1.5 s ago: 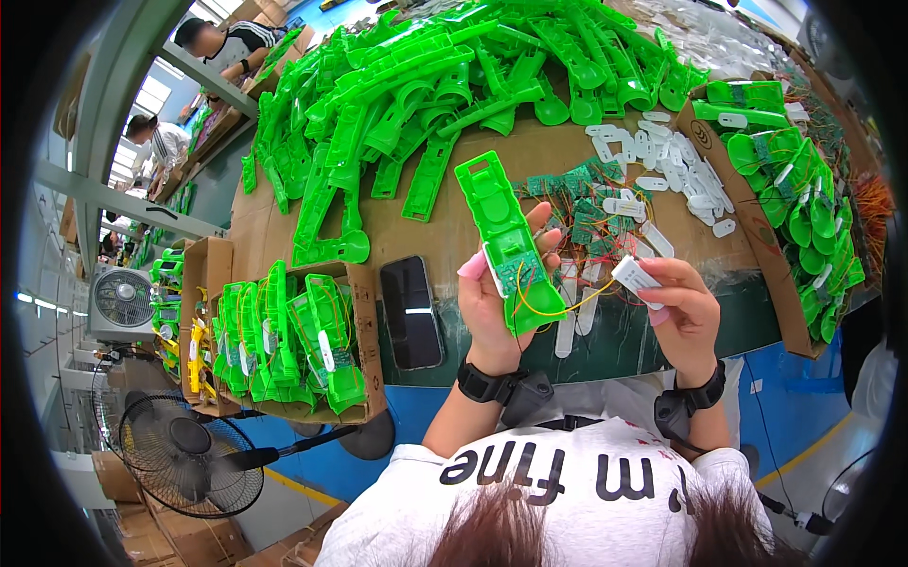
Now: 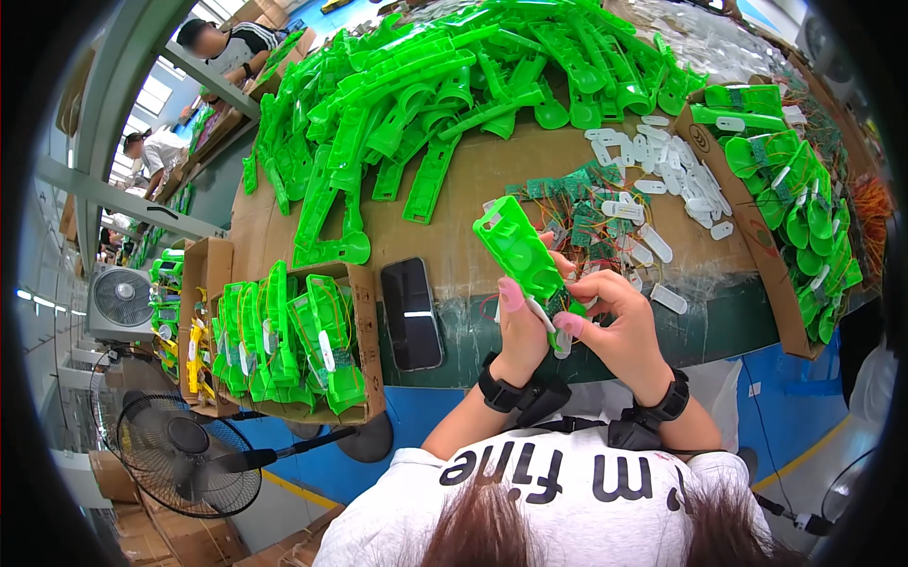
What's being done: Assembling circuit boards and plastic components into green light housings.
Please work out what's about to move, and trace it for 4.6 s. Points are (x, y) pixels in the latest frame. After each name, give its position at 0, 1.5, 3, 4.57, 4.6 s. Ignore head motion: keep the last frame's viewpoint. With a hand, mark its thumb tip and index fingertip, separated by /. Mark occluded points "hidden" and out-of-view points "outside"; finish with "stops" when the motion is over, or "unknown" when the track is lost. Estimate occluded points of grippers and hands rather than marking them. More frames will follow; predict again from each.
green plastic light housing: (522, 258) (538, 264) (532, 260) (525, 186) (528, 188)
small green circuit board with wires: (559, 301) (582, 290) (742, 29) hidden hidden
left hand: (499, 279)/(545, 235) (529, 247)/(558, 256) (505, 280)/(545, 227) (584, 231)/(534, 175) (588, 230)/(537, 173)
right hand: (560, 323)/(572, 293) (601, 279)/(596, 284) (753, 35)/(746, 34) (623, 213)/(620, 190) (619, 215)/(616, 191)

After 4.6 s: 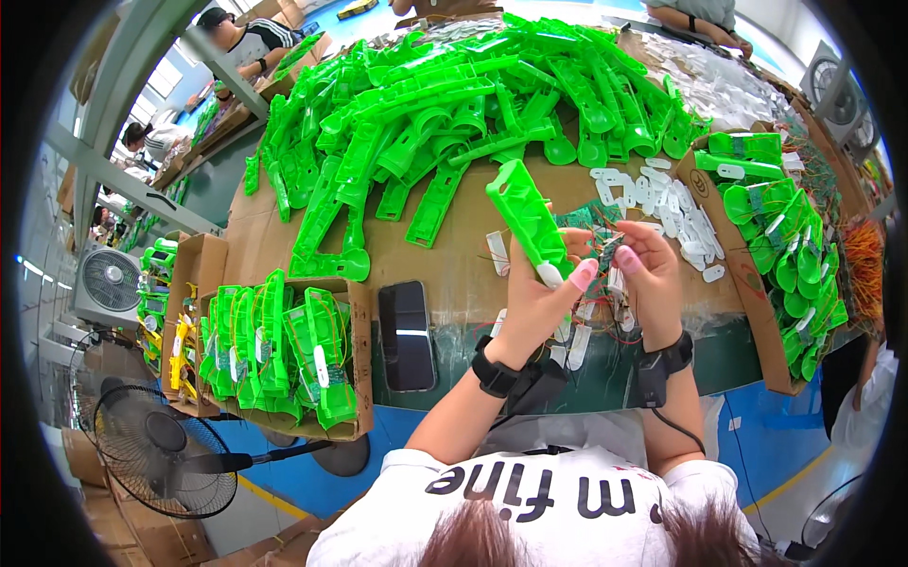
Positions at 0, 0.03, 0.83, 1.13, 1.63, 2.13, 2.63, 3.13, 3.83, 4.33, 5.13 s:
green plastic light housing: (532, 221) (535, 223) (524, 249) (523, 236) (551, 247) (571, 223) (568, 225) (562, 226) (572, 223) stops
small green circuit board with wires: (607, 252) (607, 253) (587, 262) (591, 259) (576, 266) (579, 261) (573, 264) stops
left hand: (586, 269)/(542, 211) (590, 268)/(545, 209) (578, 272)/(548, 238) (578, 265)/(550, 232) (546, 260)/(558, 223) (555, 257)/(550, 214) (548, 260)/(547, 210) (575, 290)/(543, 214) (580, 269)/(555, 212) (582, 274)/(559, 218) (574, 270)/(572, 237)
right hand: (622, 253)/(621, 230) (618, 254)/(617, 231) (599, 263)/(600, 262) (604, 257)/(602, 259) (599, 262)/(588, 264) (598, 266)/(595, 261) (589, 272)/(592, 267) (590, 269)/(585, 261) (608, 251)/(596, 244) (601, 263)/(584, 251) (594, 264)/(583, 249)

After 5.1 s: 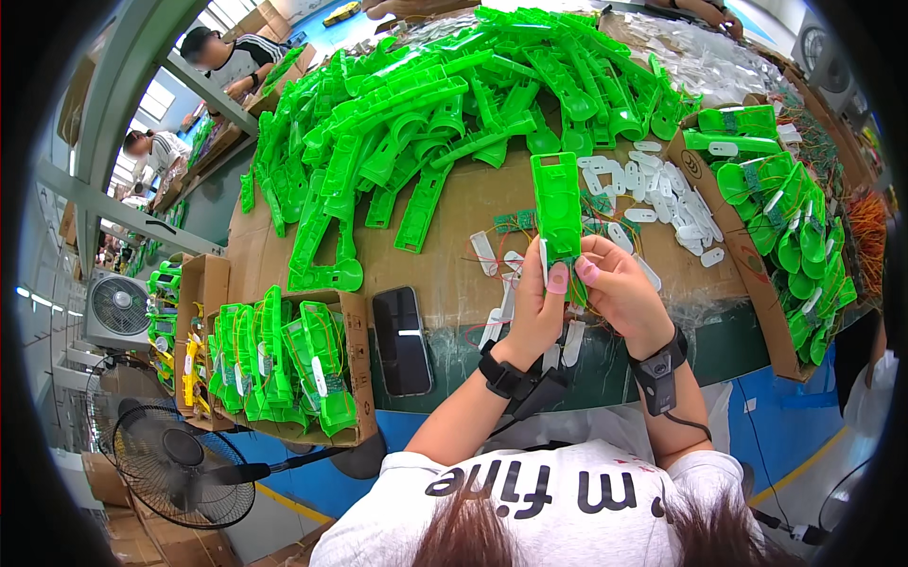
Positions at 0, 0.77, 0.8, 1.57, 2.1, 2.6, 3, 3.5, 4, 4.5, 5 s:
green plastic light housing: (559, 224) (578, 223) (579, 224) (574, 218) (532, 261) (465, 257) (496, 252) (565, 268) (573, 274) (572, 274) (583, 280)
small green circuit board with wires: (565, 265) (576, 267) (576, 267) (577, 261) (554, 292) (485, 264) (511, 259) hidden hidden hidden hidden
white wired light module: hidden hidden hidden hidden hidden (616, 308) (648, 260) (606, 237) (619, 216) (618, 211) (594, 222)
left hand: (560, 266)/(558, 232) (575, 273)/(569, 233) (576, 273)/(569, 233) (580, 272)/(576, 230) (512, 251)/(544, 216) (424, 251)/(442, 219) (457, 251)/(498, 226) (559, 280)/(566, 222) (570, 286)/(565, 226) (567, 284)/(539, 222) (574, 298)/(550, 225)
right hand: (581, 259)/(570, 244) (580, 259)/(575, 237) (580, 259)/(577, 236) (595, 253)/(582, 229) (574, 276)/(549, 260) (606, 322)/(588, 278) (650, 284)/(639, 245) (626, 232)/(609, 214) (638, 227)/(623, 204) (642, 223)/(617, 193) (628, 235)/(620, 216)

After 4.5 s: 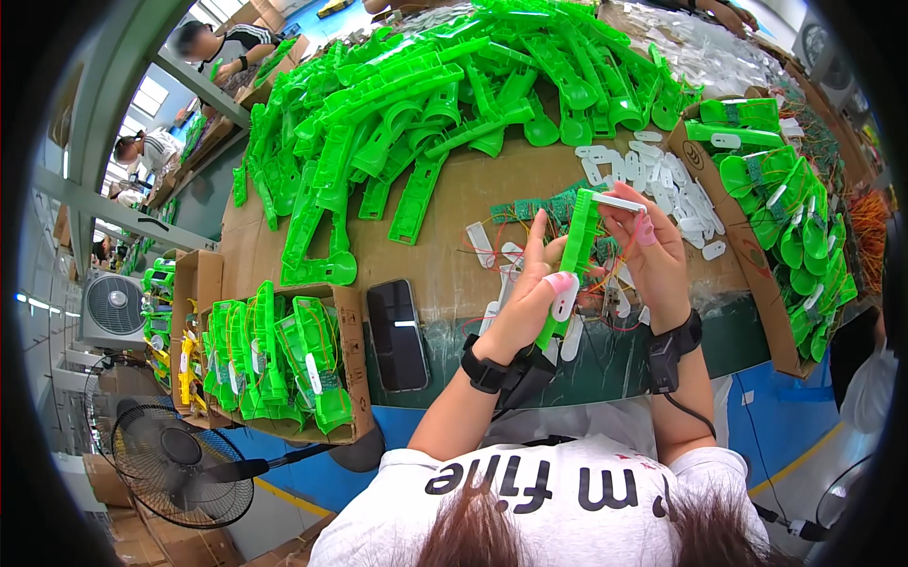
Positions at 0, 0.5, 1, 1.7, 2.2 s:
green plastic light housing: (572, 266) (584, 273) (601, 262) (432, 311) (270, 343)
white wired light module: (620, 203) (595, 213) (600, 228) hidden hidden
left hand: (567, 277)/(538, 213) (574, 292)/(549, 215) (607, 314)/(586, 226) (412, 336)/(405, 276) (287, 362)/(274, 344)
right hand: (645, 215)/(620, 183) (631, 227)/(622, 207) (641, 214)/(631, 199) (655, 207)/(640, 193) (646, 206)/(634, 194)

